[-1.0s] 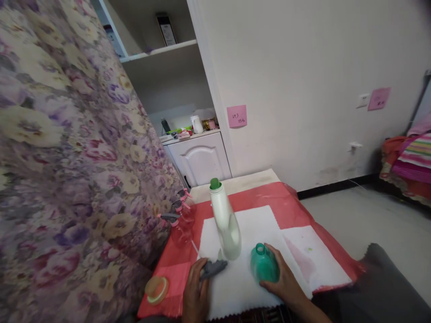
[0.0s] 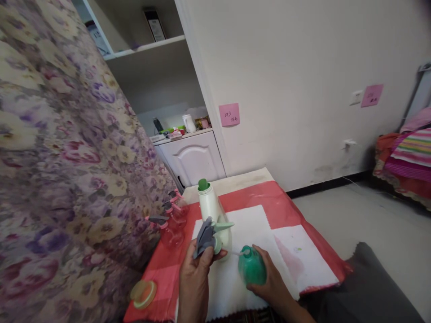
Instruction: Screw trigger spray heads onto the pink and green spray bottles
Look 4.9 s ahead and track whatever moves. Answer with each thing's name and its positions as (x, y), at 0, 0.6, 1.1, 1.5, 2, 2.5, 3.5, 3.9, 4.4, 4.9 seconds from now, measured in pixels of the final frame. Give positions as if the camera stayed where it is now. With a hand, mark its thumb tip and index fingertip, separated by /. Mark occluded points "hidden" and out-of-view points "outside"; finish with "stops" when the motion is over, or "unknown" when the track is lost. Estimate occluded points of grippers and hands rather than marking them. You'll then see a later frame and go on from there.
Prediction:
grey and green trigger spray head: (209, 237) (238, 235) (247, 241) (245, 241) (245, 240) stops
left hand: (211, 245)/(207, 235) (241, 243)/(240, 240) (248, 249)/(246, 244) (249, 250)/(246, 242) (250, 255)/(247, 240) (248, 255)/(248, 242) (248, 238)/(248, 242) (247, 236)/(246, 245) (246, 239)/(244, 247) (247, 238)/(242, 248)
right hand: (251, 285)/(254, 248) (251, 285)/(254, 248) (254, 286)/(254, 247) (255, 286)/(254, 247) (257, 267)/(254, 247) (247, 256)/(245, 244) (248, 252)/(237, 245) (247, 253)/(237, 243) (247, 253)/(242, 250) (245, 258)/(244, 243)

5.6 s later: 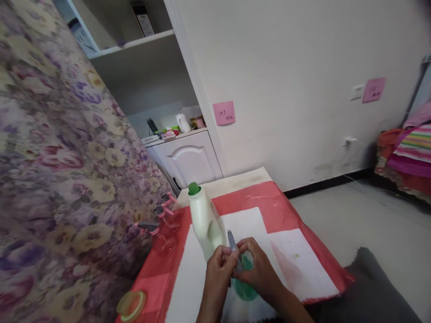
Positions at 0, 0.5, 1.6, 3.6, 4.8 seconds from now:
green translucent spray bottle: (245, 283) (246, 283) (244, 286) (149, 277) (154, 274)
grey and green trigger spray head: (234, 248) (233, 246) (233, 249) (139, 258) (139, 255)
left hand: (237, 248)/(234, 259) (238, 249)/(234, 260) (238, 250)/(234, 259) (158, 265)/(144, 268) (166, 277)/(140, 286)
right hand: (236, 271)/(240, 255) (237, 269)/(234, 255) (238, 270)/(235, 258) (238, 298)/(234, 283) (238, 299)/(233, 285)

